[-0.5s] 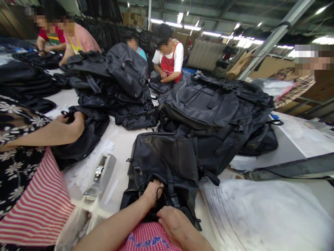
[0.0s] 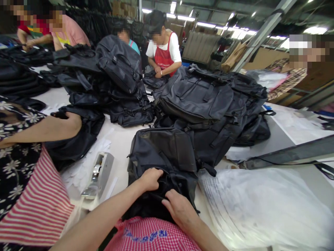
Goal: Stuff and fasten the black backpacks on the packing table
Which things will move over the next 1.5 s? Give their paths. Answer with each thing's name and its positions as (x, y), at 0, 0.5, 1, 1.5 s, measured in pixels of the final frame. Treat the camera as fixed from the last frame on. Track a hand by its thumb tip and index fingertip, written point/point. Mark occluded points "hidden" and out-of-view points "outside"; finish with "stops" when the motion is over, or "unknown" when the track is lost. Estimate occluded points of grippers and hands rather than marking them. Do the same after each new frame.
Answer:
left hand: (155, 184)/(162, 180) (160, 174)/(160, 174) (159, 168)/(159, 168) (159, 170)/(160, 169)
right hand: (166, 201)/(167, 205) (162, 203)/(162, 207) (162, 191)/(157, 191) unknown

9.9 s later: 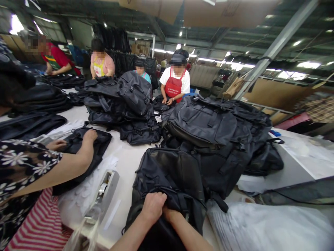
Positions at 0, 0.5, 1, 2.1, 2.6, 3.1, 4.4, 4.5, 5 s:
black backpack: (168, 195) (167, 196) (167, 199) (166, 201) (167, 204) (167, 197) (167, 202) stops
left hand: (161, 201)/(164, 202) (160, 201)/(164, 203) (157, 211)/(165, 202) (145, 217)/(146, 217) (142, 219)/(142, 208) (148, 196)/(148, 183) (169, 223)/(170, 227) (169, 221)/(169, 226) (172, 218)/(177, 225)

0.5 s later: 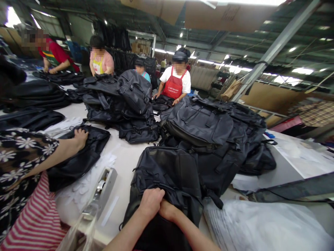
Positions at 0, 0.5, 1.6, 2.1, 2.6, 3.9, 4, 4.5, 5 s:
black backpack: (165, 194) (165, 196) (163, 198) (165, 201) (164, 195) (165, 200) stops
left hand: (158, 198)/(162, 201) (155, 208)/(163, 199) (143, 213)/(144, 214) (140, 215)/(140, 205) (146, 194)/(147, 181) (166, 220)/(167, 224) (166, 218)/(166, 222) (169, 215)/(174, 222) (154, 220)/(159, 219)
right hand: (154, 207)/(149, 209) (176, 227)/(170, 207) (169, 211)/(167, 214) (187, 208)/(182, 209) (173, 198)/(175, 184) (178, 213)/(183, 212) (179, 212)/(182, 213) (188, 235)/(183, 225) (175, 217)/(176, 217)

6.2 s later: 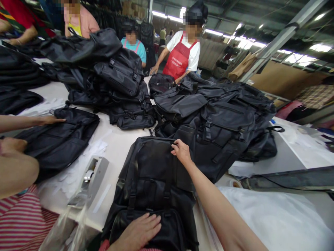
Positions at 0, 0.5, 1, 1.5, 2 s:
left hand: (150, 236)/(163, 228) (156, 242)/(157, 243) unknown
right hand: (172, 146)/(172, 145) (169, 149)/(168, 147) (168, 148)/(169, 147) (164, 166)/(161, 153) (161, 196)/(155, 185)

